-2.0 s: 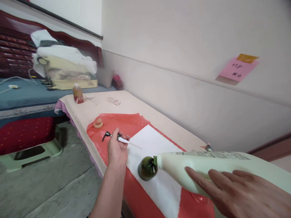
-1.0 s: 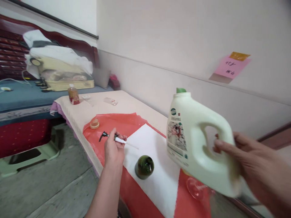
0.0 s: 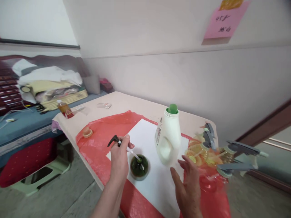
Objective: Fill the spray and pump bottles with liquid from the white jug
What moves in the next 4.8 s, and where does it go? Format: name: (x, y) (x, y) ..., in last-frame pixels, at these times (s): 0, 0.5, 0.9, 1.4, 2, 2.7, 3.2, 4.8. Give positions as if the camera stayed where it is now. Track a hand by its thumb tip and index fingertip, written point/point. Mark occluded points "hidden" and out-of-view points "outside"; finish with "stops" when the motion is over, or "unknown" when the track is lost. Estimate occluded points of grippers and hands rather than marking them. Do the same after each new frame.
black pump head with tube: (118, 142) (140, 153) (139, 153) (134, 148) (141, 149) (141, 147) (140, 144) (147, 148)
dark green bottle: (140, 167) (140, 167) (140, 167) (146, 169) (158, 176) (157, 176) (154, 172) (162, 182)
left hand: (128, 135)/(128, 144) (152, 161)/(147, 157) (146, 161)/(144, 157) (146, 156)/(144, 152) (146, 144)/(153, 151) (147, 144)/(153, 149) (146, 142)/(147, 143) (158, 151)/(159, 154)
right hand: (173, 168)/(184, 157) (153, 183)/(153, 163) (148, 184)/(151, 160) (148, 187)/(153, 157) (174, 181)/(161, 163) (173, 180)/(163, 166) (157, 188)/(163, 165) (173, 167)/(154, 168)

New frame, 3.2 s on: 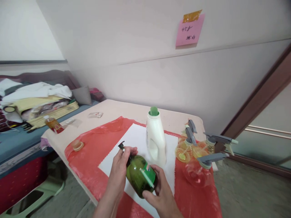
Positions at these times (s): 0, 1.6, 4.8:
black pump head with tube: (124, 150) (129, 152) (183, 172)
dark green bottle: (141, 176) (148, 184) (179, 188)
left hand: (129, 147)/(133, 148) (139, 153)/(142, 157) unknown
right hand: (144, 191)/(150, 167) (159, 168)/(140, 172) unknown

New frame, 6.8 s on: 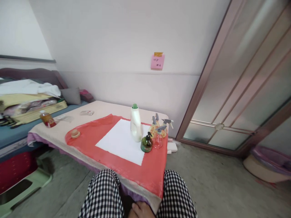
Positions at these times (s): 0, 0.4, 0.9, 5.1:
left hand: (147, 201)/(142, 194) (139, 201)/(136, 195) (139, 200)/(136, 194) unknown
right hand: (130, 207)/(130, 202) (130, 207)/(131, 207) (131, 203)/(132, 210) unknown

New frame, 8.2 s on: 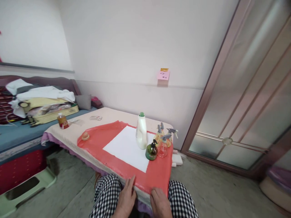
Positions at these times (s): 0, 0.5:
left hand: (131, 191)/(135, 177) (133, 190)/(137, 187)
right hand: (154, 195)/(151, 197) (148, 198)/(150, 199)

